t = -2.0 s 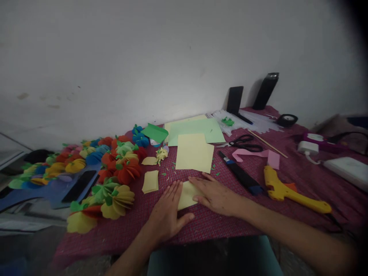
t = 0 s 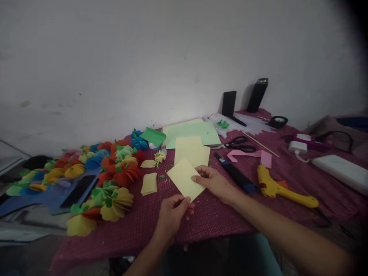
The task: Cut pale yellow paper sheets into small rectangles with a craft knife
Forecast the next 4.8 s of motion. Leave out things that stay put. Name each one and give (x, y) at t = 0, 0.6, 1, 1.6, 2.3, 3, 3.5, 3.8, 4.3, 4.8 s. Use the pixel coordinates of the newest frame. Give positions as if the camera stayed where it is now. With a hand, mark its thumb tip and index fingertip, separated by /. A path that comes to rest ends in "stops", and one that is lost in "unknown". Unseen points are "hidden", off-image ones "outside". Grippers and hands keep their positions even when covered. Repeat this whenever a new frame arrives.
folded pale yellow paper rectangle: (186, 180) (189, 198) stops
left hand: (191, 197)/(193, 205) (173, 209)/(173, 212) (198, 237)/(197, 209) (196, 217)/(196, 206) (193, 207)/(198, 193) (181, 204)/(186, 192) (179, 208)/(186, 191) (183, 233)/(189, 210) (184, 245)/(187, 215) (183, 237)/(188, 213)
right hand: (193, 177)/(194, 177) (194, 190)/(198, 195) (198, 188)/(200, 189) (199, 195)/(191, 190) (202, 194)/(192, 183) (203, 205)/(193, 184) (206, 215)/(193, 184) (207, 215)/(193, 185) (203, 207)/(191, 186) (210, 191)/(201, 179)

